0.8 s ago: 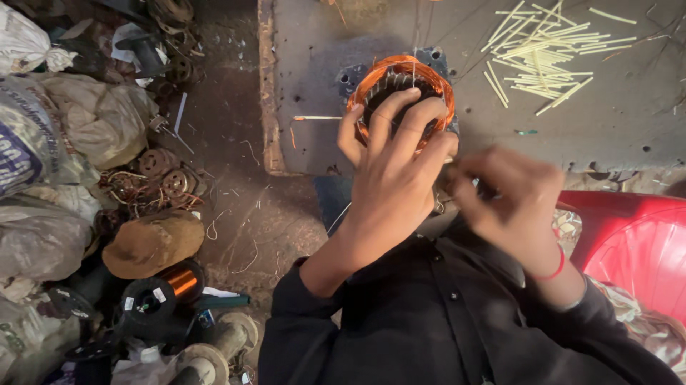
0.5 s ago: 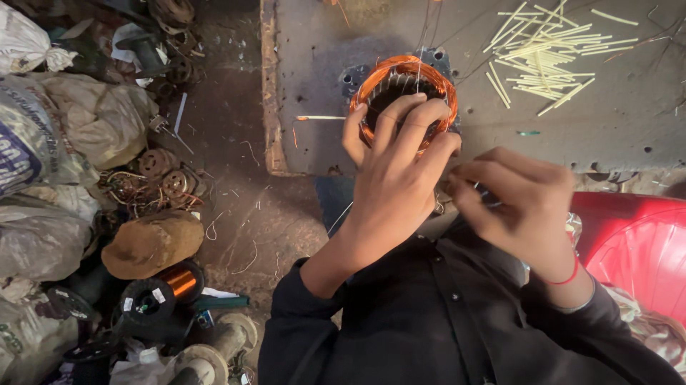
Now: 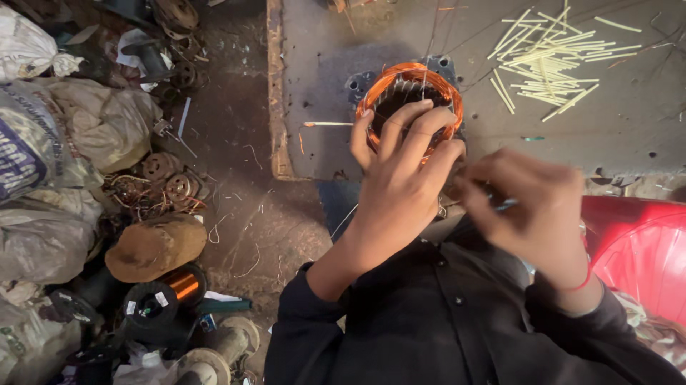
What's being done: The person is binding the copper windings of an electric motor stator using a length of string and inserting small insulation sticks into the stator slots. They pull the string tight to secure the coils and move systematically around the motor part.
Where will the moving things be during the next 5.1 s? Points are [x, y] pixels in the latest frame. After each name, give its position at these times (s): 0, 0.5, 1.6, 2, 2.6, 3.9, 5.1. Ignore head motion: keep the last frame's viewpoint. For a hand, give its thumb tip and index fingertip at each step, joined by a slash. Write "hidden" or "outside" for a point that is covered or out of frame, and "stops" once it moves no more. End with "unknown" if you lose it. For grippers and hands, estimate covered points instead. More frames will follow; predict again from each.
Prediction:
thin copper lead wire: hidden [498, 180] [481, 166] [474, 160] [527, 165] [487, 160] [495, 178]
left hand: [436, 158]/[452, 153] [452, 149]/[453, 153] [440, 164]/[458, 155] [442, 158]/[454, 152] [459, 159]/[452, 158] [457, 163]/[457, 160] [471, 171]/[469, 157]
right hand: [468, 180]/[470, 172] [529, 208]/[523, 192] [466, 179]/[469, 173] [469, 161]/[477, 160] [581, 216]/[592, 202] [479, 170]/[492, 172] [602, 109]/[614, 97]

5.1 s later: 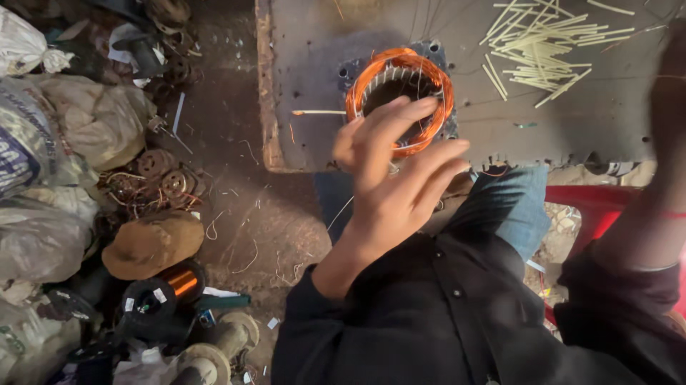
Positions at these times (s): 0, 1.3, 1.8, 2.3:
pale yellow insulation sleeve stick: [494, 83] [494, 83] [575, 198] [531, 235]
long copper lead wire: hidden [311, 247] [374, 206] [372, 210]
left hand: [455, 165]/[452, 152] [369, 276]/[343, 270] [465, 254]/[453, 242] [469, 249]/[463, 235]
right hand: [584, 102]/[595, 90] [497, 87]/[511, 93] [558, 214]/[565, 200] [540, 249]/[530, 237]

